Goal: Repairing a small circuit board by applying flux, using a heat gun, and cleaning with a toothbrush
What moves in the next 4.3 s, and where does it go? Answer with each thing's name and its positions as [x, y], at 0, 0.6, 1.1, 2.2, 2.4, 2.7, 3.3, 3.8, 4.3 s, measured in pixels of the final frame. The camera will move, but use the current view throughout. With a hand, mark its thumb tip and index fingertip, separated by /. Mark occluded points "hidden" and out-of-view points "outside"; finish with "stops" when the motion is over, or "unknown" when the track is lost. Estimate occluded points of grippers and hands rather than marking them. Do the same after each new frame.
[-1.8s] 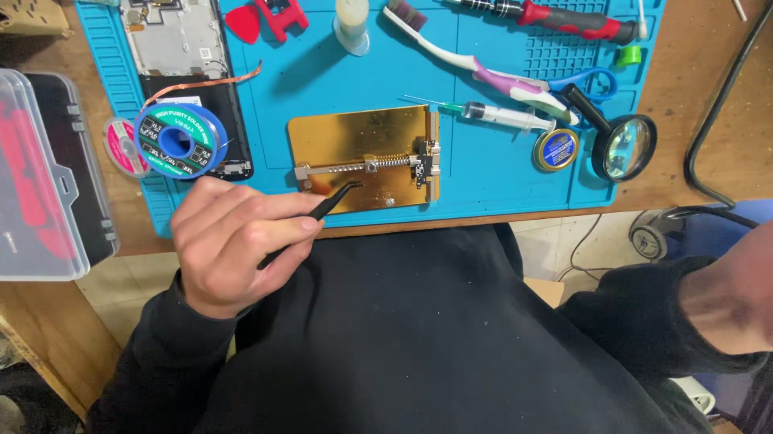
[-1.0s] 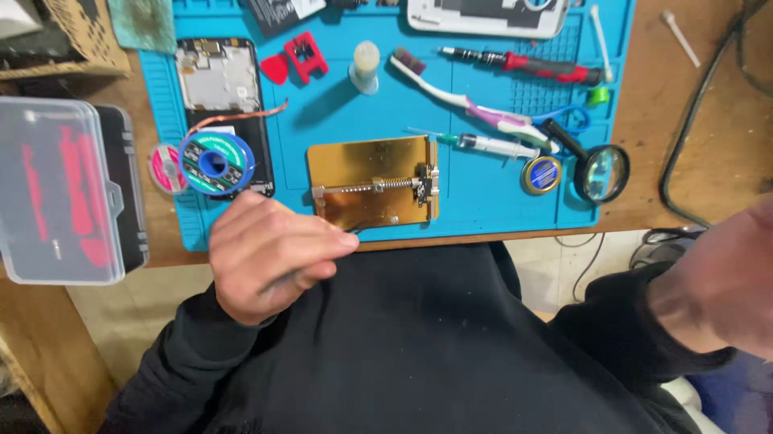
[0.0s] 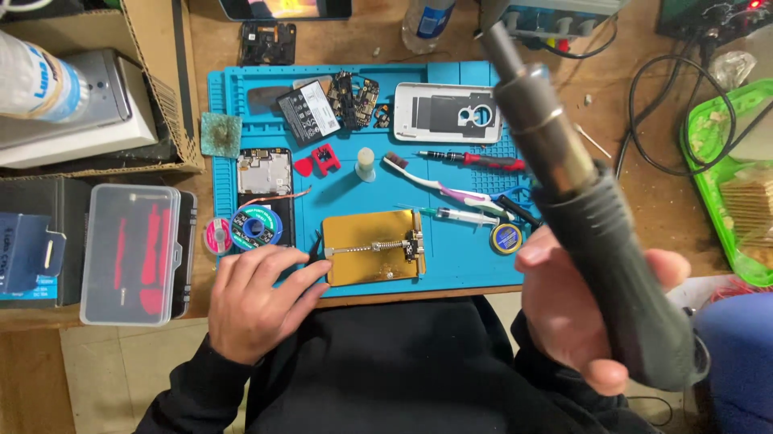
black curved tweezers: [316, 251] [302, 259] [302, 259] [302, 259] [302, 259] [302, 259] [302, 259] [302, 259] hidden
black heat gun: [598, 235] [501, 293] [439, 196] [749, 72] [735, 38] [709, 14] [655, 61] hidden hidden
left hand: [326, 278]/[323, 264] [493, 329]/[509, 256] [450, 233]/[478, 185] [401, 378]/[437, 338] [377, 364]/[408, 324] [377, 368]/[408, 315] [346, 366]/[396, 314] [342, 268]/[340, 258] [352, 272]/[339, 238]
right hand: [593, 384]/[616, 272] [545, 386]/[559, 313] [588, 405]/[551, 386] [687, 120]/outside [685, 65]/outside [682, 15]/outside [626, 73]/[685, 38] [494, 237]/[512, 207] [411, 276]/[437, 265]

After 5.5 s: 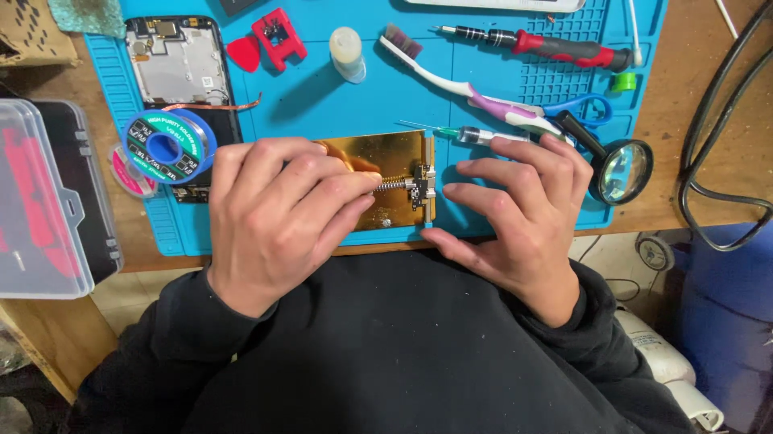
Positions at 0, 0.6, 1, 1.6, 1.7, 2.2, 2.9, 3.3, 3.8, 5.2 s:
small black circuit board: [420, 187] [420, 187] [420, 187] [420, 187] [420, 187] [419, 187] [418, 225] [481, 268] [459, 254] [441, 295]
gold circuit board holder with spring clamp: [367, 181] [370, 179] [366, 180] [385, 177] [389, 175] [386, 173] [385, 173] [373, 174] stops
left hand: [372, 180]/[371, 179] [377, 175]/[349, 194] [368, 173]/[349, 190] [408, 170]/[398, 177] [403, 169]/[395, 177] [395, 165]/[391, 175] [380, 174]/[369, 179] [392, 309]/[339, 254] [478, 272]/[442, 215] [485, 316]/[432, 266]
right hand: [420, 235]/[450, 188] [424, 236]/[452, 190] [424, 235]/[452, 188] [431, 213]/[453, 172] [425, 213]/[446, 163] [409, 199]/[422, 155] [417, 264]/[411, 192] [587, 275]/[445, 277] [550, 231]/[417, 271] [522, 284]/[399, 307]

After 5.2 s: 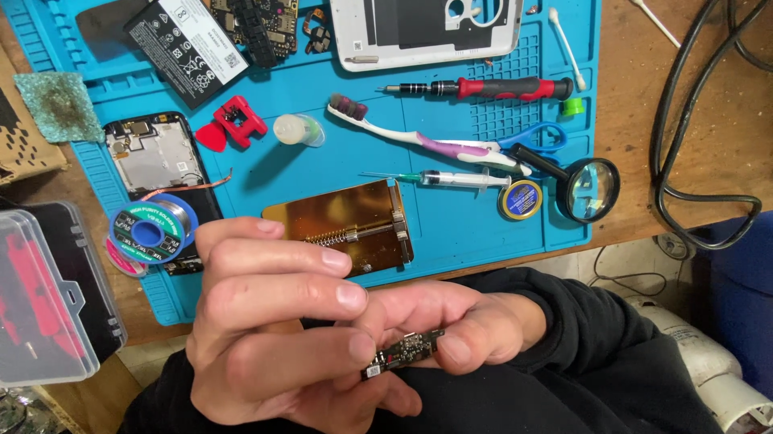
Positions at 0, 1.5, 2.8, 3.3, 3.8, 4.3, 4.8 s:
small black circuit board: [403, 352] [365, 398] [364, 372] [360, 359] [352, 346] [344, 337] [335, 349]
left hand: [405, 399]/[360, 346] [353, 336]/[336, 377] [337, 415]/[345, 347] [335, 396]/[336, 339] [359, 404]/[314, 308] [352, 392]/[308, 306] [357, 397]/[285, 343]
right hand: [451, 353]/[354, 376] [378, 432]/[360, 343] [374, 394]/[386, 323] [368, 381]/[374, 316] [360, 373]/[357, 296] [366, 360]/[344, 283] [362, 371]/[357, 319]

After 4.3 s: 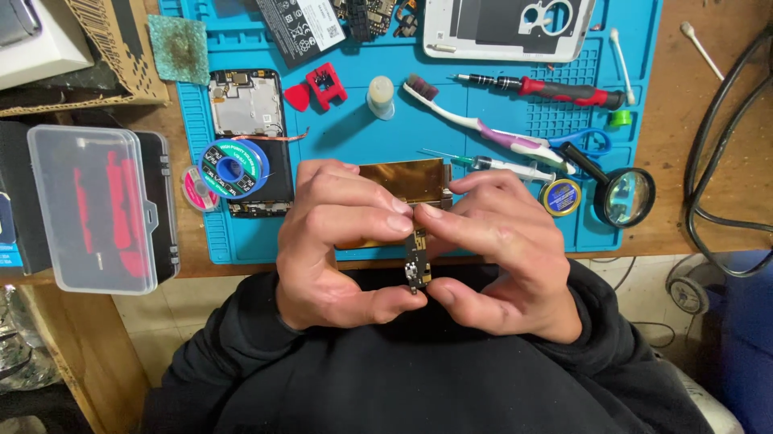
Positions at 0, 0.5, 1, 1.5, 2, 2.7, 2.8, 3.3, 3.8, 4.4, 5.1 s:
small black circuit board: [417, 262] [408, 269] [404, 291] [411, 300] [413, 297] [412, 286] [413, 281] [431, 276] [431, 270] [392, 231] [400, 233]
syringe with green needle hub: [507, 168] [507, 168] [507, 168] [507, 168] [507, 168] [507, 168] [507, 168] [507, 168] [507, 168] [507, 168] [547, 191]
left hand: [421, 305]/[394, 227] [426, 308]/[380, 246] [435, 301]/[364, 287] [446, 332]/[375, 272] [442, 332]/[372, 279] [429, 321]/[389, 261] [428, 319]/[391, 255] [441, 324]/[426, 238] [439, 316]/[425, 230] [403, 271]/[381, 193] [412, 270]/[391, 196]
right hand: [434, 282]/[426, 214] [430, 290]/[428, 250] [434, 288]/[427, 270] [446, 315]/[432, 291] [442, 307]/[429, 286] [438, 298]/[430, 292] [437, 293]/[430, 289] [445, 287]/[443, 285] [456, 288]/[447, 285] [541, 192]/[541, 196] [538, 197]/[547, 191]

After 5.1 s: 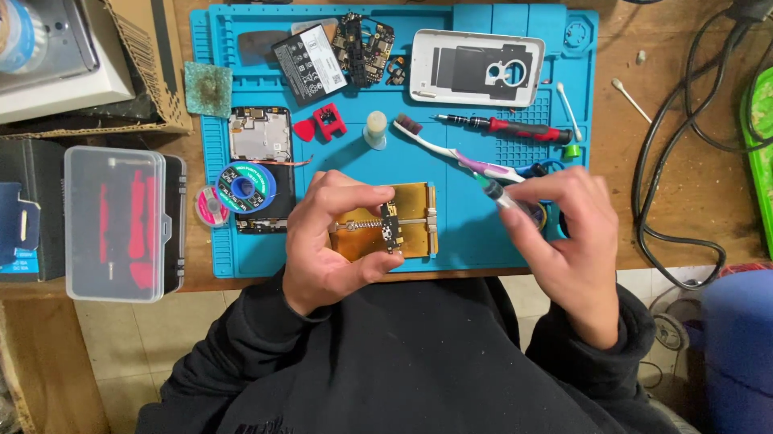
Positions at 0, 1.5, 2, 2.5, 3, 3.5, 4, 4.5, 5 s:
small black circuit board: [390, 227] [391, 230] [398, 246] [401, 254] stops
syringe with green needle hub: [513, 203] [521, 249] [539, 255] [537, 264] [523, 261] [524, 263] [526, 267] [537, 265] [536, 287]
left hand: [401, 258]/[383, 197] [398, 262]/[387, 202] [406, 279]/[397, 217] [407, 286]/[403, 223] [409, 285]/[403, 224] [409, 284]/[403, 224] [410, 284]/[403, 226] [402, 283]/[404, 225] [409, 282]/[402, 221]
right hand: [505, 204]/[511, 199] [518, 258]/[534, 244] [545, 260]/[574, 237] [563, 258]/[575, 243] [548, 258]/[565, 242] [549, 259]/[564, 244] [556, 263]/[567, 246] [565, 263]/[580, 249] [568, 287]/[588, 273]

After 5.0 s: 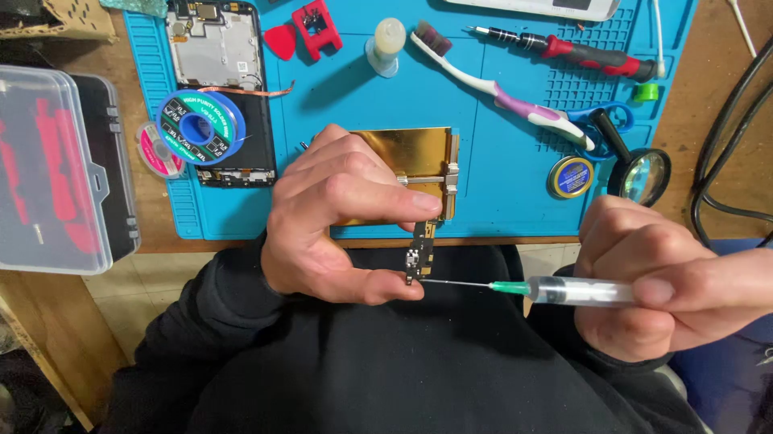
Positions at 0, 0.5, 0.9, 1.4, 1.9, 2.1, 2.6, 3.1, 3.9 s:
syringe with green needle hub: [585, 291] [572, 286] [570, 286] [589, 280] [611, 260] [610, 256] [591, 275] [566, 277] [570, 272]
left hand: [427, 292]/[422, 207] [430, 287]/[421, 203] [427, 287]/[418, 203] [430, 287]/[418, 202] [434, 279]/[417, 210] [435, 277]/[415, 211] [433, 297]/[418, 216] stops
right hand: [647, 316]/[672, 292] [629, 305]/[652, 285] [632, 307]/[653, 284] [659, 301]/[667, 279] [670, 284]/[681, 264] [671, 280]/[679, 262] [663, 300]/[670, 276] [629, 297]/[647, 275] [638, 294]/[653, 272]

